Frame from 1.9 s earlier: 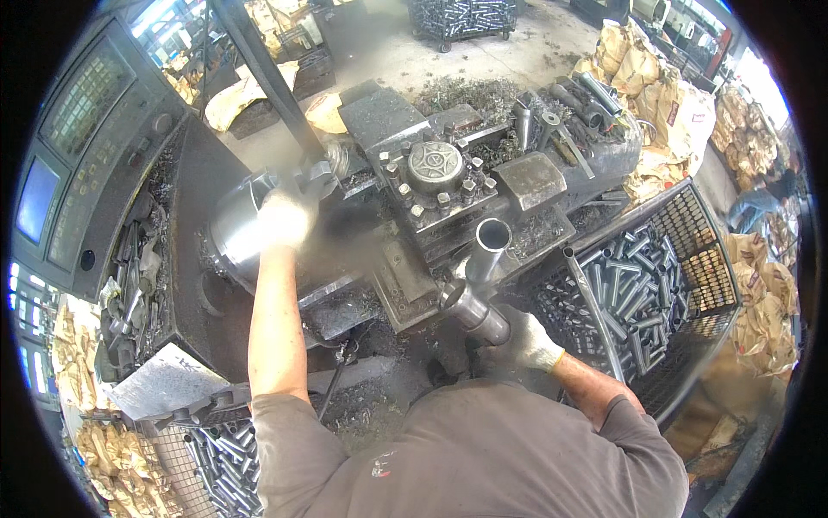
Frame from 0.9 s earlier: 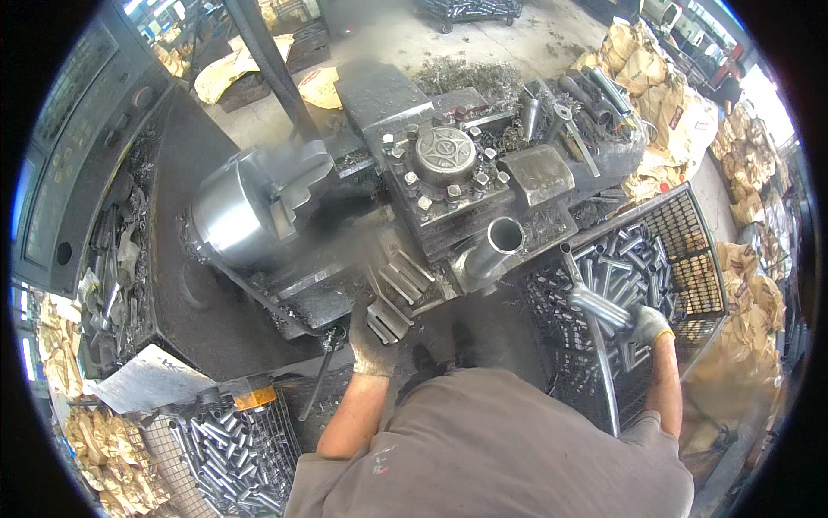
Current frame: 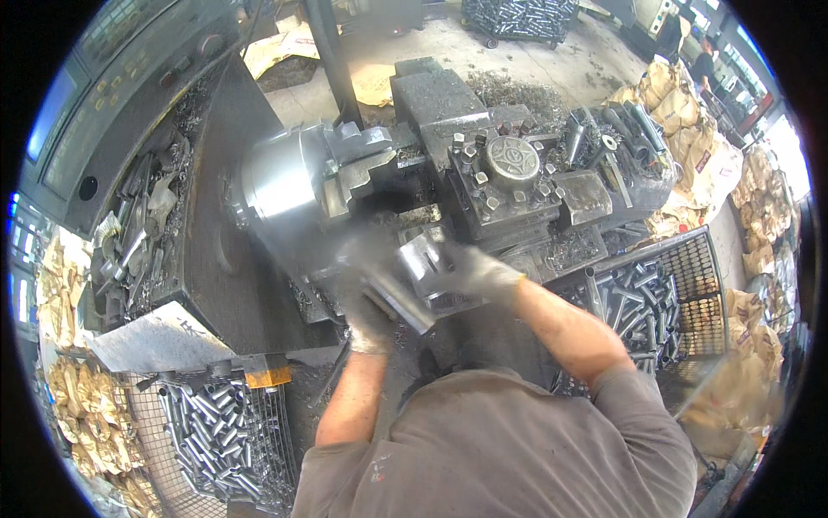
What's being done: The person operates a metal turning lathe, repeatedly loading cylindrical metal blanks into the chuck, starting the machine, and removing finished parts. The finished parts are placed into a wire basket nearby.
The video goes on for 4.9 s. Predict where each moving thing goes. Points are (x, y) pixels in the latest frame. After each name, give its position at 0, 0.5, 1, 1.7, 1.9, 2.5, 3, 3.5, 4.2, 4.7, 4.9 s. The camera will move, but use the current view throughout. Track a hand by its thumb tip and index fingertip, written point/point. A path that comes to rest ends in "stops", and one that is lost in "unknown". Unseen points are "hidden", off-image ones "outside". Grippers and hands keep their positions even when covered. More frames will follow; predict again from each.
flared steel tube: (395, 295) (405, 119) (379, 157) (392, 152) (392, 152) (392, 152) hidden hidden hidden hidden hidden
steel half sleeve: (382, 302) (416, 126) hidden hidden hidden hidden hidden hidden hidden hidden hidden
steel half sleeve: (422, 259) (417, 107) hidden hidden hidden hidden hidden hidden hidden hidden hidden
left hand: (345, 270)/(378, 260) (420, 227)/(415, 216) (283, 397)/(293, 388) (269, 402)/(269, 398) (249, 385)/(222, 386) (207, 106)/(169, 82) (435, 479)/(434, 482) (619, 488)/(607, 487) (660, 464)/(649, 468) outside outside
right hand: (424, 294)/(433, 270) (455, 132)/(437, 102) (414, 172)/(411, 155) (423, 140)/(420, 114) (494, 188)/(481, 166) (495, 324)/(488, 309) (429, 403)/(413, 396) outside outside outside outside

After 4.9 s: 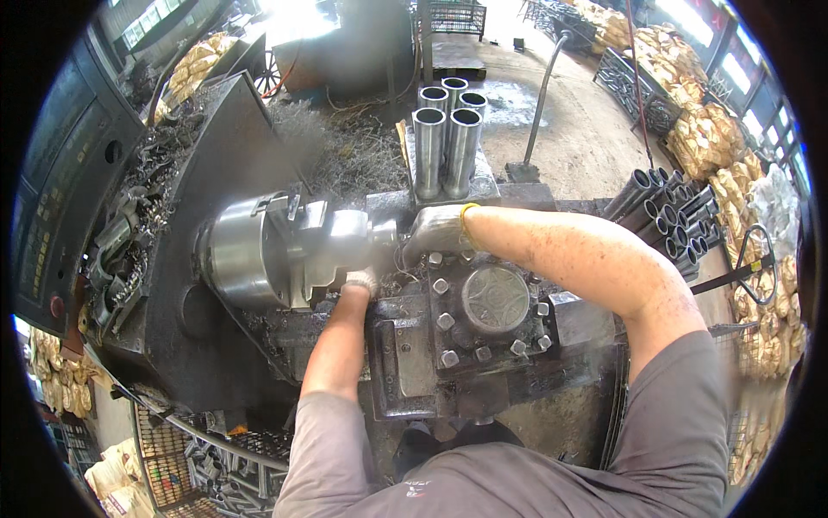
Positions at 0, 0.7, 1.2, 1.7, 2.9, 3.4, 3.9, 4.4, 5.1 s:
flared steel tube: (384, 238) (384, 238) (376, 228) (378, 242) (399, 216) (465, 181) (383, 411) (433, 433) (501, 406)
flared steel tube: (461, 153) (461, 153) (461, 153) (461, 153) (393, 323) (422, 330) (398, 354) (398, 354) (331, 387)
steel half sleeve: hidden hidden hidden hidden hidden (487, 187) (394, 401) (363, 431) (323, 389)
steel half sleeve: hidden hidden hidden hidden hidden (501, 163) (446, 293) (396, 395) (392, 385)
tangle of metal shavings: (405, 255) (593, 18) hidden hidden hidden hidden hidden hidden hidden
long coiled metal shaving: hidden (303, 131) (365, 131) hidden hidden hidden hidden hidden hidden
left hand: (375, 275)/(371, 269) (171, 226)/(179, 206) (278, 244)/(270, 197) (270, 251)/(258, 202) (402, 333)/(378, 312) (435, 365)/(394, 325) (404, 399)/(404, 391) (348, 405)/(357, 392) (280, 361)/(317, 345)
right hand: (410, 270)/(425, 264) (532, 20)/outside (392, 246)/(399, 229) (401, 204)/(397, 166) (415, 246)/(401, 224) (518, 214)/(514, 174) (412, 439)/(414, 418) (433, 442)/(435, 411) (405, 400)/(410, 391)

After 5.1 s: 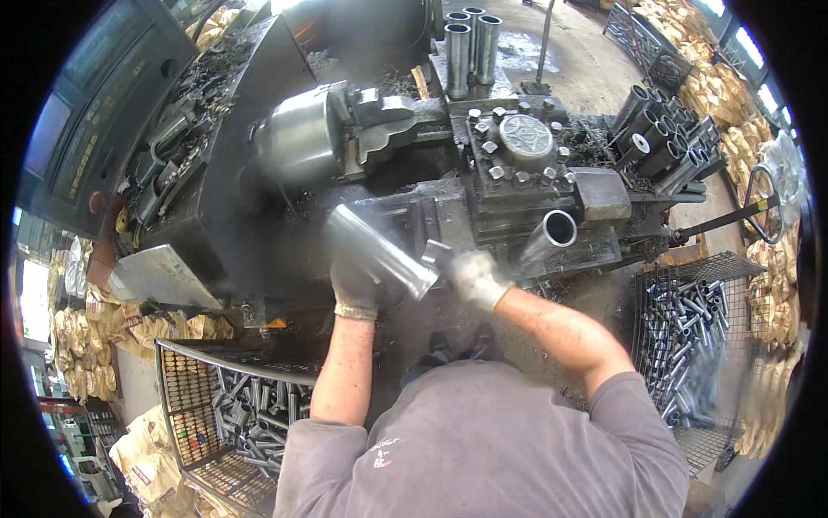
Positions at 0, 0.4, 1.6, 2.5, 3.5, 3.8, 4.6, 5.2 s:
flared steel tube: (546, 241) (546, 241) (546, 241) (546, 241) (546, 241) (537, 243) outside outside
flared steel tube: (382, 251) (401, 237) (423, 119) (423, 116) (423, 116) (423, 116) hidden hidden
steel half sleeve: (371, 264) (390, 246) hidden hidden hidden hidden hidden hidden
steel half sleeve: (437, 255) (412, 233) hidden hidden hidden hidden hidden hidden
left hand: (330, 235)/(365, 222) (359, 246)/(394, 220) (311, 325)/(313, 324) (244, 338)/(239, 342) (408, 386)/(401, 383) (422, 461)/(420, 460) (581, 489)/(574, 481) (634, 499)/(636, 492)
right hand: (448, 278)/(452, 270) (414, 279)/(429, 258) (453, 136)/(449, 124) (506, 87)/(503, 64) (571, 272)/(569, 246) (516, 264)/(521, 241) outside outside

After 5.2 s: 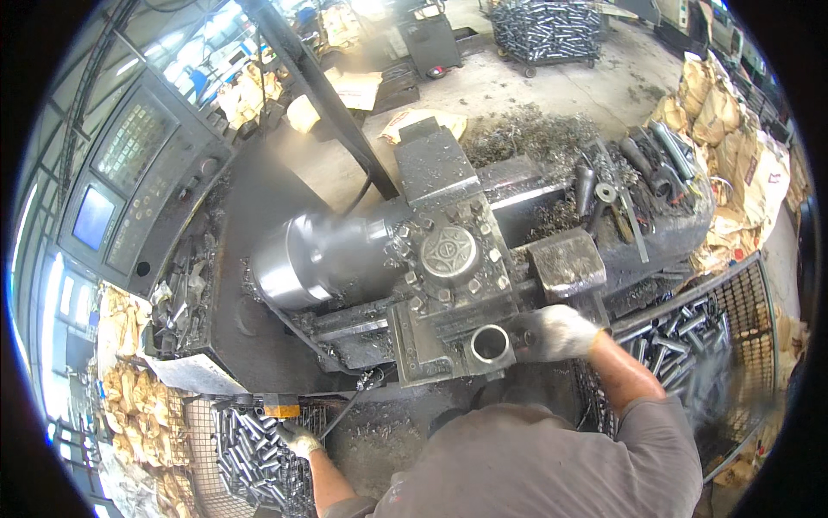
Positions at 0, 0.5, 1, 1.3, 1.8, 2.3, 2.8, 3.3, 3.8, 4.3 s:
flared steel tube: (376, 232) (376, 232) (376, 232) (379, 227) (388, 228) (354, 344) (424, 358) hidden hidden hidden
steel half sleeve: hidden hidden hidden hidden hidden (391, 331) (415, 368) (390, 377) (385, 391) (368, 327)
steel half sleeve: hidden hidden hidden hidden hidden (403, 321) (413, 336) (421, 347) (430, 349) (389, 317)
flared steel tube: (486, 347) (486, 347) (486, 347) (486, 347) (486, 347) (486, 347) (486, 347) (486, 347) (376, 392) (356, 336)
left hand: (282, 419)/(283, 418) (392, 399)/(395, 399) (370, 403)/(370, 404) (323, 291)/(290, 262) (312, 256)/(295, 220) (382, 320)/(374, 279) (401, 349)/(417, 341) (376, 348)/(404, 341) (377, 358)/(397, 359) (326, 329)/(359, 302)
right hand: (515, 349)/(511, 321) (408, 255)/(408, 237) (456, 148)/(469, 144) (401, 240)/(402, 219) (437, 222)/(439, 206) (391, 362)/(399, 333) (441, 395)/(457, 375) (616, 364)/(635, 343) (437, 374)/(434, 344) (372, 358)/(386, 322)

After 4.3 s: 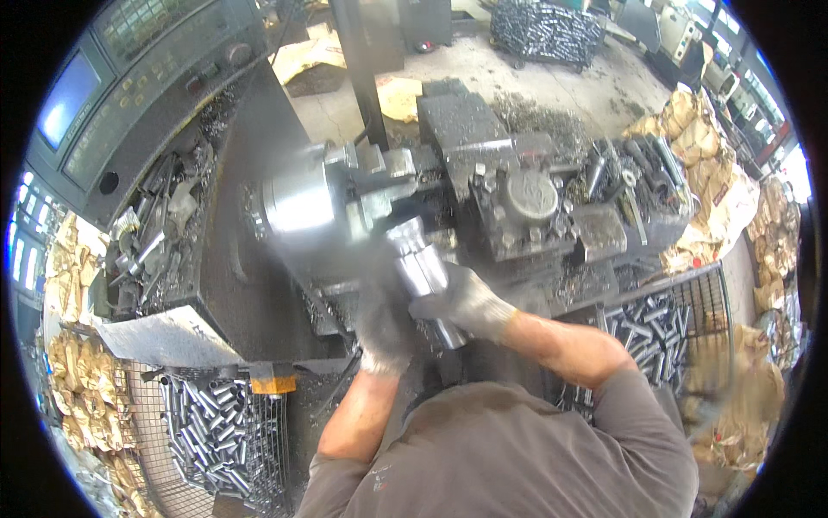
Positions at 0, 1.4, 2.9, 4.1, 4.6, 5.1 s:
flared steel tube: (427, 282) (408, 175) hidden hidden hidden hidden
flared steel tube: hidden hidden hidden hidden (219, 397) (239, 512)
flared steel tube: hidden hidden hidden hidden (216, 399) (235, 502)
left hand: (372, 277)/(406, 247) (272, 407)/(264, 406) (625, 504)/(630, 492) outside outside outside/(264, 495)
right hand: (415, 315)/(421, 276) (448, 159)/(440, 127) (432, 504)/(423, 498) (218, 407)/(212, 409) (213, 394)/(214, 387) (249, 501)/(244, 500)

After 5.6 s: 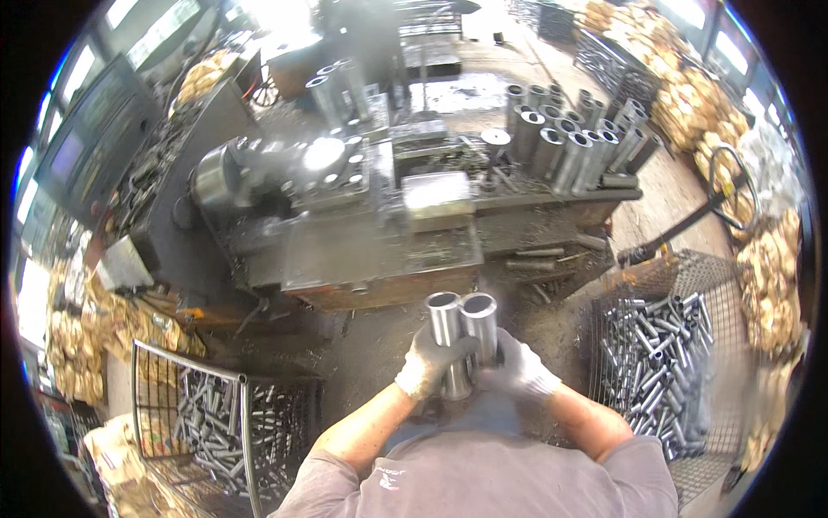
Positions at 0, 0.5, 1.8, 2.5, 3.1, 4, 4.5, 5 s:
flared steel tube: (295, 159) (295, 159) (297, 158) (356, 72) (261, 269) (331, 235) stops
steel half sleeve: hidden hidden hidden (369, 83) (278, 284) (288, 272) (255, 281) (248, 191)
steel half sleeve: hidden hidden hidden (375, 75) (287, 273) (286, 259) (285, 251) (247, 165)
flared steel tube: (449, 342) (277, 239) (292, 229) (292, 229) (292, 229) (276, 226) (251, 273) (216, 172)
flared steel tube: (481, 332) (408, 92) (354, 102) stops
left hand: (473, 343)/(464, 324) (302, 247)/(285, 229) (242, 178)/(234, 145) (242, 163)/(236, 134) (276, 260)/(286, 259) (284, 229)/(273, 213) (228, 257)/(259, 250) (313, 209)/(319, 208)
right hand: (478, 374)/(486, 343) (392, 108)/(404, 96) (306, 166)/(315, 154) (366, 104)/(382, 80) (278, 294)/(298, 297) (369, 306)/(381, 292) (278, 259)/(294, 255) (249, 200)/(242, 150)

